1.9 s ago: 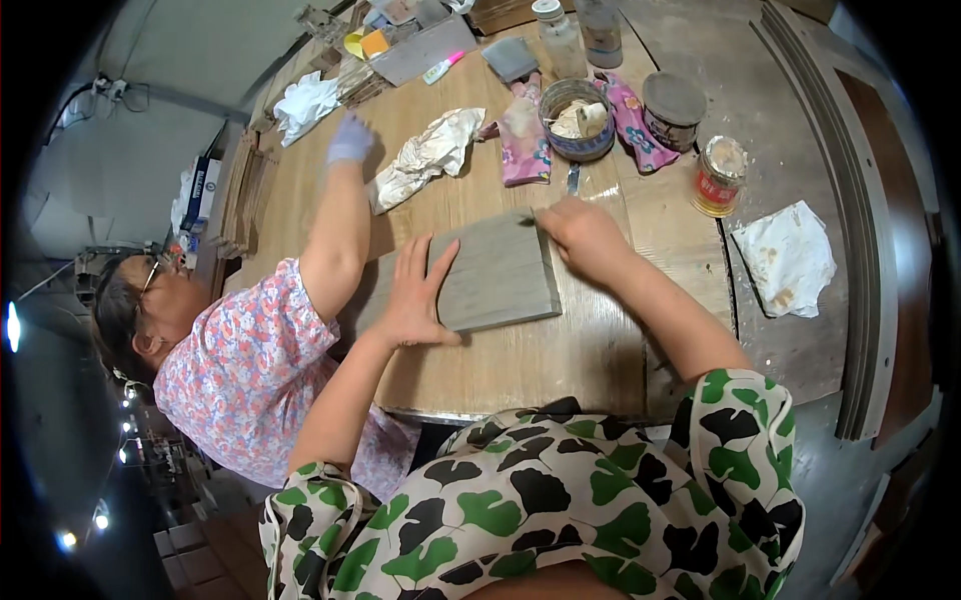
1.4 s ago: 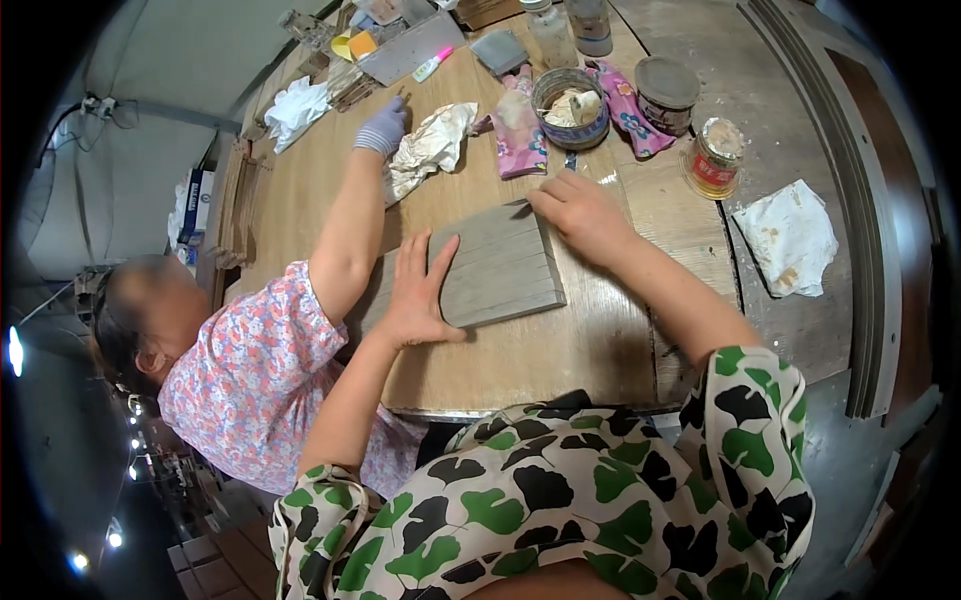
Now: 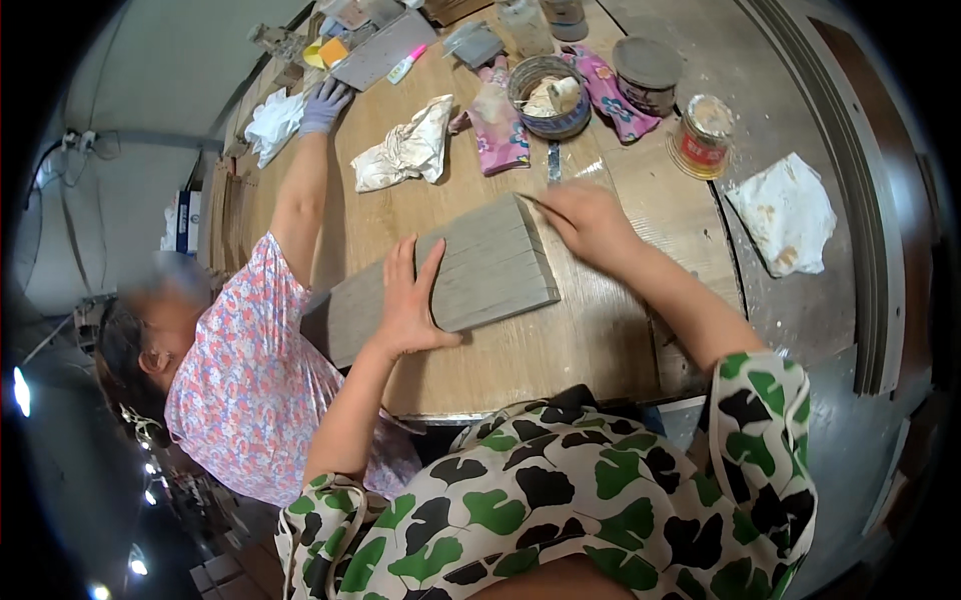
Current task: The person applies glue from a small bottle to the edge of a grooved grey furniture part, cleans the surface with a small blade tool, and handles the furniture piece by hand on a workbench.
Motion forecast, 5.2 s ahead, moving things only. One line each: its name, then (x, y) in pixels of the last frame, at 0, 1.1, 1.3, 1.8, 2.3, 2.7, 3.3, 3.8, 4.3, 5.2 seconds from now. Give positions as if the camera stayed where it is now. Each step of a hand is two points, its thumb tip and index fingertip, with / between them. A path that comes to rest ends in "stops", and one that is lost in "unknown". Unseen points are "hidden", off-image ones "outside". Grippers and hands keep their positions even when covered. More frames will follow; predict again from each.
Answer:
small dark blade: (532, 199) (504, 194) (547, 306) (540, 323) (540, 309) (537, 255) (545, 328) (543, 316) (550, 329) (526, 249)
right hand: (544, 213)/(538, 201) (535, 213)/(526, 203) (581, 315)/(565, 307) (578, 309)/(575, 304) (576, 305)/(559, 297) (556, 259)/(546, 254) (573, 332)/(577, 328) (573, 311)/(573, 304) (579, 330)/(556, 321) (557, 260)/(539, 251)

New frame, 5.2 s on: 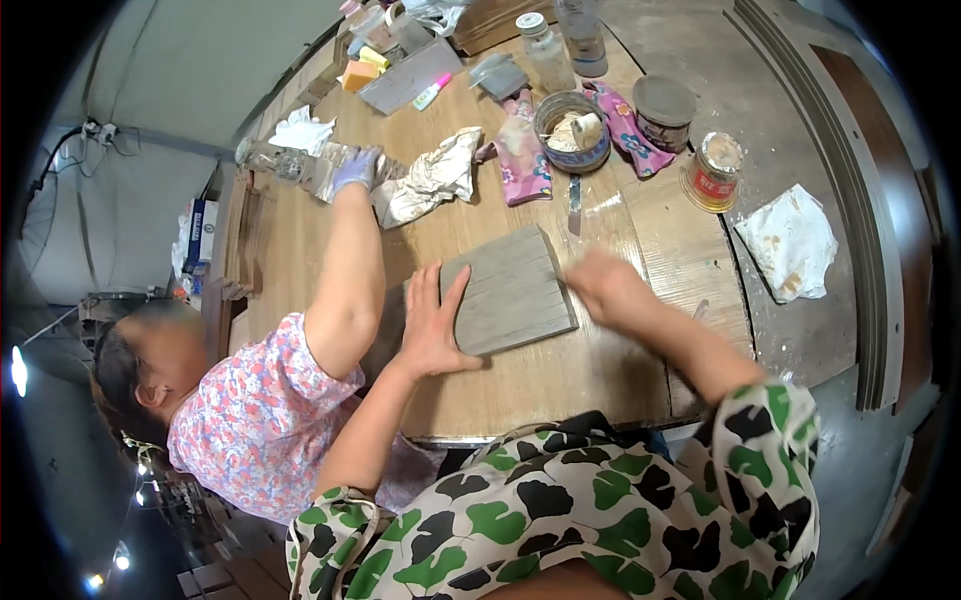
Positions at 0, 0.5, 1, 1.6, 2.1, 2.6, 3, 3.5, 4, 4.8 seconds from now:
small dark blade: (559, 277) (567, 303) (541, 286) (577, 384) (578, 361) (571, 393) (656, 259) stops
left hand: (475, 357)/(467, 268) (477, 358)/(468, 269) (477, 360)/(465, 275) (484, 362)/(472, 276) (485, 364)/(471, 279) (478, 364)/(466, 276) (479, 357)/(467, 269) (487, 356)/(473, 272) (495, 348)/(479, 263) (495, 335)/(477, 248)
right hand: (581, 288)/(565, 279) (584, 307)/(575, 302) (571, 294)/(570, 286) (603, 361)/(598, 353) (603, 356)/(588, 349) (607, 373)/(600, 370) (623, 290)/(630, 262) (569, 334)/(578, 304) (569, 249)/(576, 254) (566, 210)/(574, 221)

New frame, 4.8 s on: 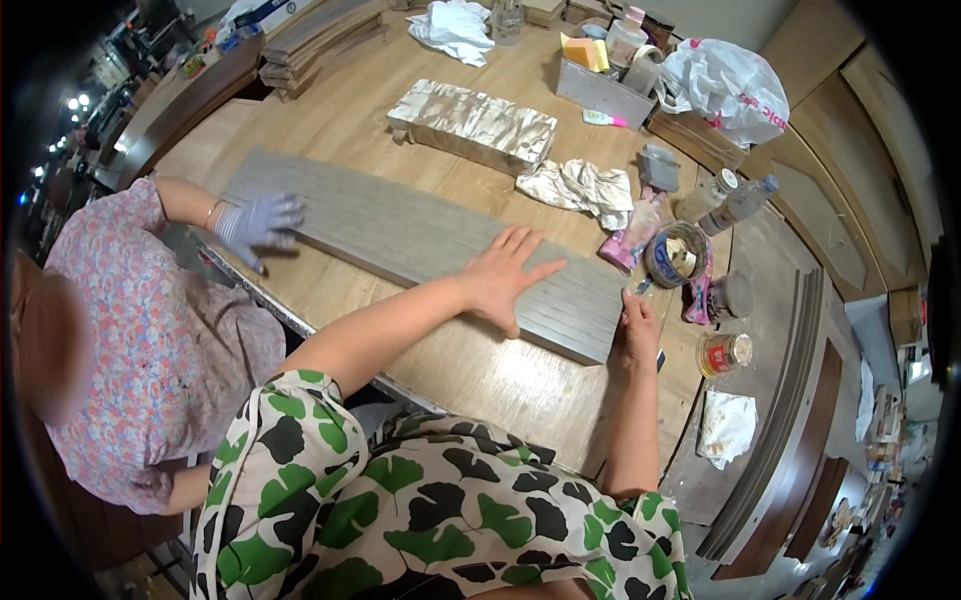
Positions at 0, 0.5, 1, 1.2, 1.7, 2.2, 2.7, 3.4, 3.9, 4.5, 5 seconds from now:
small dark blade: (661, 360) (651, 373) (651, 367) (657, 357) (622, 311) (618, 335) (611, 362) (650, 313) (636, 279) (634, 311) (651, 309)
right hand: (626, 292)/(623, 302) (645, 368)/(663, 370) (645, 380)/(656, 382) (652, 366)/(658, 366) (639, 328)/(636, 318) (635, 351)/(627, 341) (631, 382)/(618, 363) (653, 322)/(645, 310) (644, 295)/(642, 284) (644, 335)/(640, 317) (644, 322)/(646, 316)

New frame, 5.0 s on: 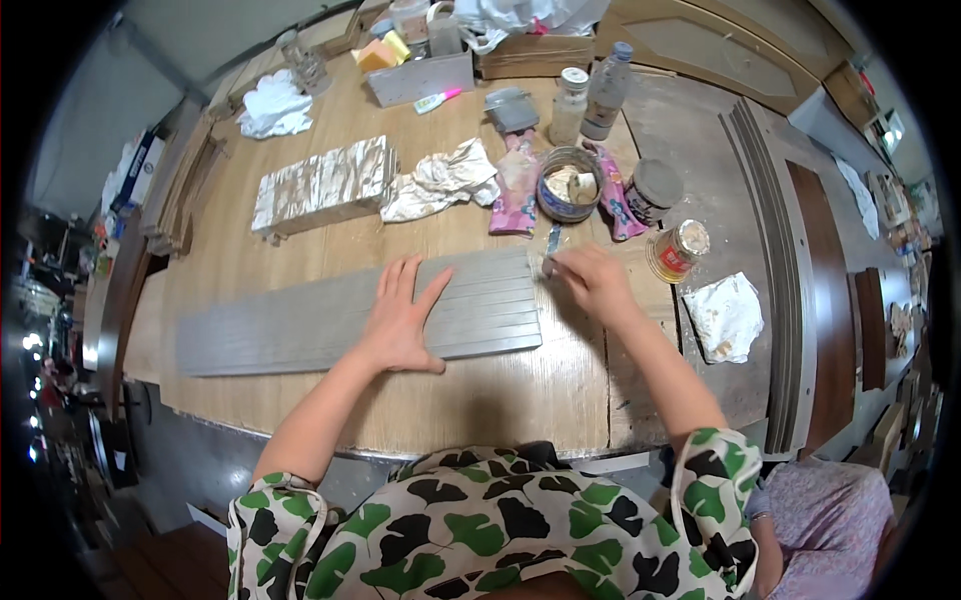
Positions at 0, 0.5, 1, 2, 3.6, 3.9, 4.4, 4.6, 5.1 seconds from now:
small dark blade: (547, 264) (526, 265) (526, 245) (531, 269) (533, 386) (515, 258) (513, 273) (533, 389) (526, 389)
left hand: (440, 360)/(450, 271) (431, 357)/(442, 272) (429, 358)/(441, 272) (425, 358)/(438, 271) (434, 364)/(441, 276) (430, 362)/(441, 273) (422, 360)/(436, 272) stops
right hand: (563, 273)/(560, 266) (547, 272)/(544, 265) (543, 261)/(540, 253) (548, 286)/(544, 275) (553, 363)/(551, 360) (540, 274)/(528, 263) (533, 286)/(535, 285) (557, 390)/(557, 391) (549, 382)/(541, 380)

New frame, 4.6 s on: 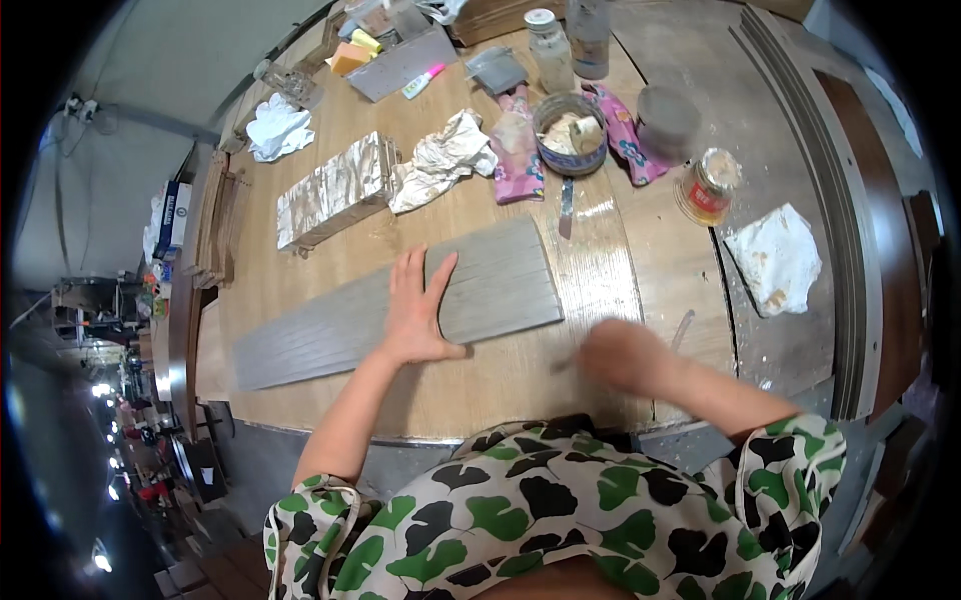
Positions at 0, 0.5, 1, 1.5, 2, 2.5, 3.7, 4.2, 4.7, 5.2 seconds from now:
small dark blade: (563, 364) (555, 366) (575, 344) (651, 262) stops
left hand: (460, 344)/(454, 255) (455, 348)/(449, 259) (458, 343)/(449, 258) (471, 337)/(461, 249) (469, 338)/(460, 250) (467, 339)/(458, 251) (461, 346)/(453, 254) (444, 263)/(422, 230) (430, 243)/(430, 245) (397, 261)/(388, 255)
right hand: (592, 363)/(593, 364) (586, 354)/(574, 353) (606, 351)/(596, 344) (577, 266)/(595, 247) (541, 212)/(553, 228) (540, 206)/(542, 215) (530, 211)/(531, 222) (529, 210)/(531, 221) (537, 208)/(531, 213) (530, 198)/(527, 193)

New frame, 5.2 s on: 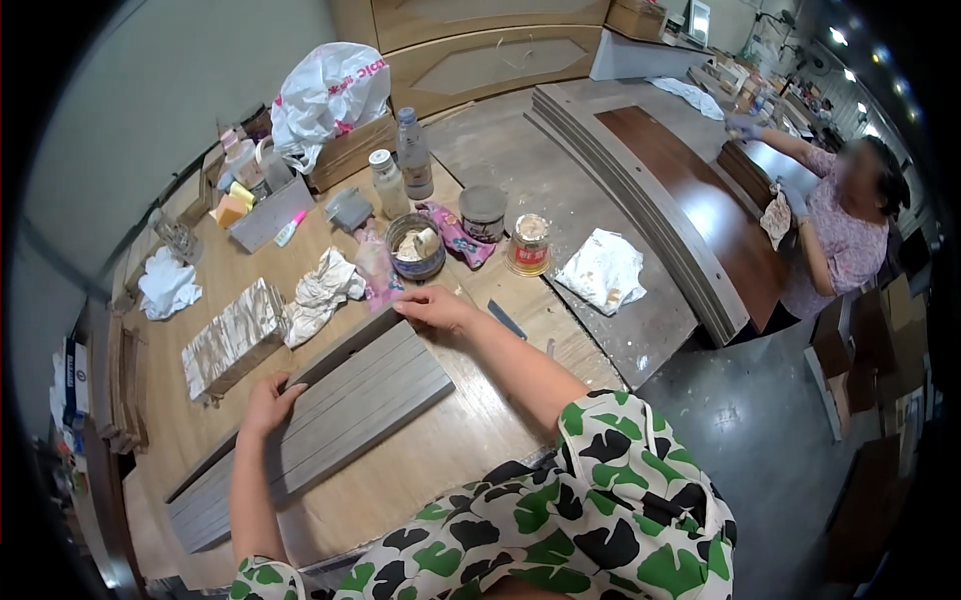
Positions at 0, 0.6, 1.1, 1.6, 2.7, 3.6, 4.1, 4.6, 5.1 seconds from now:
long grey wooden strip: (291, 385) (404, 348) (438, 349) (435, 342) (431, 348) (427, 347) (426, 349) (381, 355) (382, 344)
left hand: (302, 388)/(293, 386) (440, 353)/(429, 333) (474, 355)/(463, 336) (476, 350)/(462, 333) (483, 344)/(472, 325) (481, 343)/(469, 324) (490, 344)/(477, 329) (500, 342)/(481, 332) outside
right hand: (396, 306)/(393, 304) (611, 295)/(614, 273) (655, 295)/(639, 297) (648, 287)/(635, 293) (646, 283)/(632, 293) (654, 291)/(639, 287) (661, 294)/(641, 292) (541, 335)/(517, 327) (539, 314)/(513, 312)

